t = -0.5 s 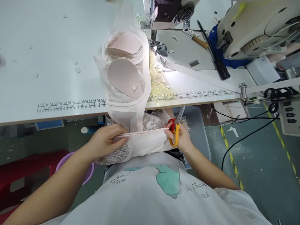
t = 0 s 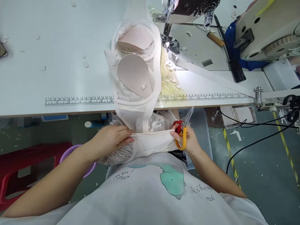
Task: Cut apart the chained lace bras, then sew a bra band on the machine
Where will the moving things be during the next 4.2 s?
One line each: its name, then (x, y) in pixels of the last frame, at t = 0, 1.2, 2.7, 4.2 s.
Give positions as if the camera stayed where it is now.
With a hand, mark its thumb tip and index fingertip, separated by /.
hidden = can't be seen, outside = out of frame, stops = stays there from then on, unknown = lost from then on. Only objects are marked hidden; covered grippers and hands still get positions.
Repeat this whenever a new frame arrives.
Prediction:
scissors with orange and red handles: (183, 129) (189, 137) (185, 138) (178, 138)
pale pink lace bra: (138, 144) (148, 153) (164, 143) (157, 141)
left hand: (133, 137)/(132, 135) (128, 145)/(130, 151) (165, 134)/(168, 139) (160, 130)/(161, 135)
right hand: (169, 133)/(172, 132) (175, 148)/(180, 140) (177, 152)/(183, 137) (169, 149)/(181, 142)

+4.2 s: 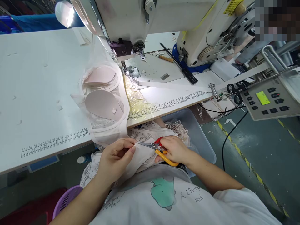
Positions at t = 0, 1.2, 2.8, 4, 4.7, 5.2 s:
scissors with orange and red handles: (159, 149) (160, 154) (218, 143) hidden (134, 146) (77, 218)
pale pink lace bra: (136, 159) (133, 165) (118, 172) hidden hidden hidden
pale pink lace bra: (103, 95) (103, 95) (103, 95) (128, 148) (110, 163) (136, 154)
pale pink lace bra: hidden hidden hidden (69, 39) (98, 87) (98, 87)
left hand: (134, 148)/(135, 153) (130, 148)/(132, 151) (83, 186)/(83, 161) (87, 180)/(61, 168) unknown
right hand: (151, 163)/(164, 152) (152, 163)/(166, 157) (199, 150)/(203, 150) unknown

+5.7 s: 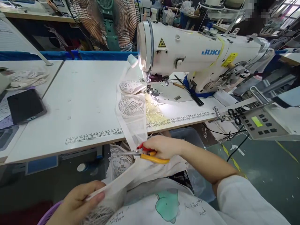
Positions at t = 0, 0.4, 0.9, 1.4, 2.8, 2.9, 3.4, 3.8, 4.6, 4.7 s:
scissors with orange and red handles: (143, 153) (133, 161) (128, 144) (127, 145) (144, 165) (143, 165) (147, 161) (151, 151) (178, 135) (177, 136)
pale pink lace bra: (127, 181) (137, 178) (144, 164) (143, 163) (127, 170) (125, 171) (127, 170) (135, 171) (142, 167) (144, 167)
left hand: (107, 191)/(107, 201) (125, 177)/(130, 167) (136, 159)/(132, 159) (138, 156)/(132, 154) (125, 156)/(122, 164) (125, 156)/(121, 165) (125, 159)/(124, 163) (136, 163)/(137, 166) (129, 166)/(129, 167) (132, 165)/(133, 168)
right hand: (148, 159)/(151, 157) (143, 167)/(149, 161) (140, 153)/(143, 146) (137, 150)/(142, 144) (141, 185)/(154, 171) (140, 184)/(153, 171) (144, 174)/(155, 168) (141, 165)/(148, 159) (171, 145)/(171, 143) (169, 144)/(168, 140)

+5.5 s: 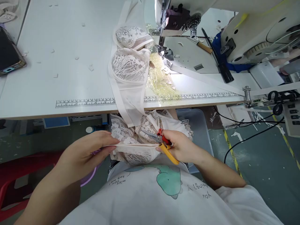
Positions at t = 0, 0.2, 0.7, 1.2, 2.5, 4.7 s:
scissors with orange and red handles: (163, 142) (165, 141) (185, 124) (181, 121) (172, 138) (154, 133)
pale pink lace bra: (136, 153) (134, 150) (155, 153) (157, 150) (150, 150) hidden
pale pink lace bra: (130, 55) (130, 55) (130, 55) (130, 55) (130, 55) (115, 106)
left hand: (112, 146)/(117, 144) (111, 138)/(111, 132) (150, 136)/(153, 118) (160, 134)/(159, 130) (158, 129)/(150, 132) unknown
right hand: (163, 150)/(169, 145) (160, 150)/(169, 147) (167, 137)/(169, 131) (160, 131)/(164, 128) (167, 153)/(178, 146) (144, 159)/(148, 142)

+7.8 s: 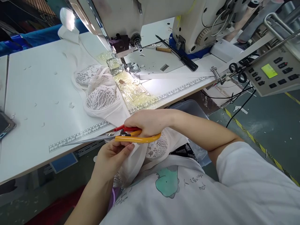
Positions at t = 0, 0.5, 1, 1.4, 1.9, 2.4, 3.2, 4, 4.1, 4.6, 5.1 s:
scissors with orange and red handles: (118, 136) (119, 139) (151, 152) (143, 152) (144, 139) (155, 136) (142, 157) (145, 157) (146, 158) (160, 153) (160, 139)
pale pink lace bra: (143, 153) (144, 153) (121, 161) (120, 165) (122, 165) (134, 161) (112, 172) (112, 172) (112, 172) (115, 177) (119, 174)
pale pink lace bra: (97, 89) (97, 89) (97, 89) (97, 89) (97, 89) (97, 89) (80, 74) (56, 151) (47, 150) stops
pale pink lace bra: hidden hidden hidden hidden hidden hidden hidden (42, 44) (34, 45) stops
left hand: (134, 146)/(132, 144) (135, 145)/(136, 144) (117, 145)/(119, 151) (120, 147)/(118, 156) (123, 150)/(125, 152) (127, 157)/(133, 156) (113, 131)/(117, 120) (93, 193)/(98, 185) (97, 180)/(101, 165) (109, 159)/(111, 160) (111, 147)/(115, 155)
right hand: (134, 140)/(138, 132) (136, 141)/(137, 134) (153, 170)/(162, 154) (142, 171)/(154, 155) (140, 160)/(150, 148) (156, 148)/(161, 143) (151, 156)/(151, 154) (150, 156)/(154, 153) (151, 158)/(155, 155) (155, 156)/(162, 153) (151, 154)/(159, 150)

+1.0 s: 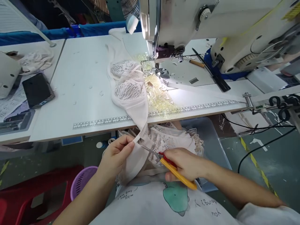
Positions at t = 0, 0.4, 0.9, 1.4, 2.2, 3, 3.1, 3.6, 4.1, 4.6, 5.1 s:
scissors with orange and red handles: (163, 159) (155, 156) (161, 144) (174, 145) (154, 162) (159, 163) (159, 164) (173, 164) (176, 149) (181, 138) (174, 129)
pale pink lace bra: (138, 159) (136, 163) (140, 164) (152, 164) (129, 167) (129, 167) (129, 167) (131, 174) (135, 172) (147, 174) (150, 174)
pale pink lace bra: (127, 81) (127, 81) (127, 81) (127, 81) (121, 68) (79, 128) (75, 126) stops
pale pink lace bra: hidden hidden hidden hidden hidden (99, 36) (93, 35) stops
left hand: (135, 142)/(135, 148) (138, 145)/(133, 153) (141, 149)/(141, 151) (140, 157)/(145, 157) (135, 127)/(140, 118) (99, 178)/(103, 172) (108, 168)/(113, 154) (126, 153)/(127, 155) (132, 143)/(132, 151) (158, 147)/(152, 156) (162, 146)/(160, 150)
right hand: (162, 178)/(174, 165) (151, 175)/(165, 164) (152, 164)/(164, 155) (171, 158)/(179, 155) (163, 163)/(166, 163) (163, 164)/(170, 162) (164, 165)/(171, 165) (167, 165)/(176, 165) (164, 162)/(170, 159) (167, 149)/(171, 141) (159, 141)/(163, 136)

